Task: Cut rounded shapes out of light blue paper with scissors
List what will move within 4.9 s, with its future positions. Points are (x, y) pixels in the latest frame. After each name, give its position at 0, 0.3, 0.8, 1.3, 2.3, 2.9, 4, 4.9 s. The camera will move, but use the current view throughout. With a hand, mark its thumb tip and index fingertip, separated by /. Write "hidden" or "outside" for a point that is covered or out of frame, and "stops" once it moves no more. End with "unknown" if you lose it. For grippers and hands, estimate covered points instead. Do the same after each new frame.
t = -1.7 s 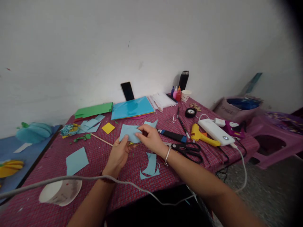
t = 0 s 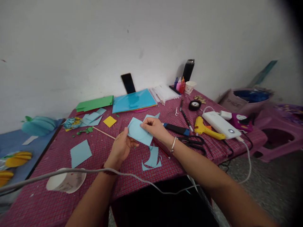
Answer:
left hand: (129, 127)/(135, 131) (129, 127)/(135, 131) (129, 127)/(135, 129) (129, 127)/(135, 130) (140, 135)/(139, 131) (136, 132)/(133, 132) (132, 129)/(132, 129) (134, 129)/(137, 130)
right hand: (141, 125)/(144, 128) (141, 125)/(145, 128) (141, 125)/(144, 127) (141, 126)/(143, 128) (142, 125)/(144, 128) (141, 125)/(143, 128) (140, 128)/(138, 120) (139, 127)/(143, 130)

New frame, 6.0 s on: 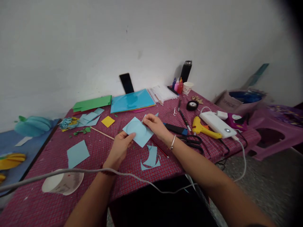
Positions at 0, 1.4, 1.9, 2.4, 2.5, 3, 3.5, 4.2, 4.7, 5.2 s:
light blue rectangular paper sheet: (138, 132) (136, 134) (137, 150) stops
light blue rounded paper cutout: (137, 130) (138, 124) (139, 123) (133, 132) (134, 132) (135, 139) (128, 131) (127, 130) (126, 130) (129, 133)
left hand: (136, 133)/(135, 132) (128, 129)/(129, 135) (128, 129)/(130, 132) (132, 132)/(132, 135) (132, 133)/(132, 135) (136, 138)/(136, 137) (129, 130)/(127, 128) (128, 131)/(126, 129) (128, 131)/(126, 129) (131, 132)/(131, 130)
right hand: (142, 120)/(145, 123) (142, 123)/(146, 125) (142, 123)/(146, 126) (136, 131)/(140, 132) (136, 130)/(141, 132) (137, 136)/(140, 137) (138, 126)/(137, 136) (134, 137)/(134, 140) (134, 137)/(136, 138) (134, 138)/(137, 139)

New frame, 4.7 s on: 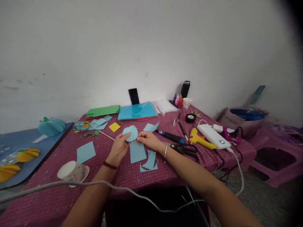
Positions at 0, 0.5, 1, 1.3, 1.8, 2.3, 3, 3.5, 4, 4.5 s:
light blue rounded paper cutout: (130, 133) (133, 136) (135, 135) (136, 135) (137, 136) (134, 134) (133, 134) (134, 135) (135, 136) (140, 130)
light blue rounded paper cutout: hidden hidden hidden hidden hidden hidden (137, 135) (137, 137) (138, 138) (142, 139)
left hand: (132, 133)/(130, 132) (135, 135)/(134, 134) (135, 136)/(134, 137) (132, 133)/(131, 136) (135, 135)/(134, 135) (134, 134)/(133, 136) (134, 134)/(133, 137) (136, 137)/(134, 129) (138, 139)/(136, 129) (116, 119)/(116, 113)
right hand: (136, 140)/(138, 141) (136, 141)/(138, 142) (139, 133)/(142, 136) (140, 133)/(143, 136) (138, 135)/(143, 137) (140, 132)/(142, 135) (140, 133)/(142, 137) (143, 134)/(144, 133) (141, 136)/(141, 135) (144, 133)/(143, 132)

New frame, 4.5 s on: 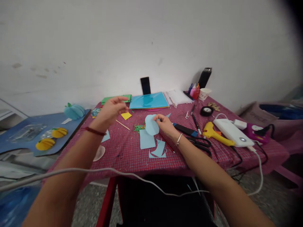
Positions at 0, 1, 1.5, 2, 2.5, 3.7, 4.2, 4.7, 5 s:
light blue rectangular paper sheet: (147, 140) (147, 140) (147, 140) (147, 140) (147, 140) (148, 124) (149, 129) (147, 128) (148, 134)
light blue rounded paper cutout: (150, 119) (153, 120) (152, 121) (152, 121) (149, 133) (161, 115) (156, 118) (151, 125) (151, 129)
light blue rounded paper cutout: (152, 128) (154, 136) (116, 142) (80, 148) stops
left hand: (128, 107)/(128, 101) (149, 134)/(146, 129) (78, 127)/(77, 124) (100, 122)/(99, 119) (145, 134)/(148, 131) (144, 121)/(144, 119) (145, 126)/(147, 124) (143, 124)/(146, 118) (149, 133)/(150, 131)
right hand: (154, 123)/(153, 122) (158, 121)/(155, 119) (157, 123)/(154, 121) (156, 123)/(154, 121) (153, 133)/(151, 130) (161, 116)/(160, 112) (157, 120)/(156, 118) (153, 125)/(155, 126) (154, 129)/(155, 130)

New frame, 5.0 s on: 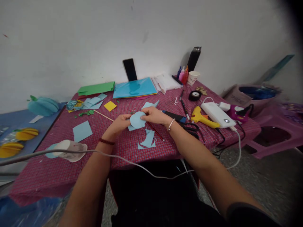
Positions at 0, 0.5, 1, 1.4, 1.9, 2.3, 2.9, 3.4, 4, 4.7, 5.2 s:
light blue rectangular paper sheet: (134, 125) (134, 121) (136, 116) (135, 116) (136, 115) (137, 116) stops
light blue rounded paper cutout: (138, 120) (136, 111) (137, 113) hidden hidden hidden hidden hidden hidden hidden hidden
left hand: (137, 123)/(137, 122) (135, 115)/(132, 114) (138, 118)/(136, 116) (136, 115)/(133, 117) (134, 115)/(132, 115) (129, 109)/(133, 115) (137, 116)/(137, 117) (137, 115)/(137, 117) (136, 114)/(137, 118) (139, 117)/(137, 119) (135, 112)/(137, 116)
right hand: (141, 119)/(142, 120) (139, 111)/(140, 112) (140, 116)/(141, 118) (137, 114)/(140, 119) (139, 119)/(141, 120) (142, 120)/(142, 121) stops

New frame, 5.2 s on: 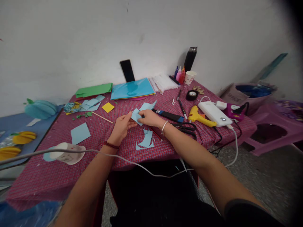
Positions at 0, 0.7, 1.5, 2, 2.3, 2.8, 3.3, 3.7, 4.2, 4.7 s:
light blue rectangular paper sheet: (136, 116) (136, 116) (135, 116) (129, 109) (131, 108) (130, 108) (129, 109) stops
left hand: (132, 112)/(135, 117) (128, 111)/(133, 118) (134, 116)/(132, 118) (124, 112)/(124, 113) (126, 112)/(126, 113) (125, 112)/(126, 113) (125, 112)/(125, 114) (126, 112)/(126, 114) (123, 110)/(127, 113) (123, 110)/(125, 111)
right hand: (140, 120)/(142, 121) (141, 120)/(142, 121) (139, 119)/(140, 119) (137, 109)/(134, 120) (138, 108)/(134, 119) (137, 111)/(134, 119) (133, 111)/(137, 116) (132, 114)/(138, 117) stops

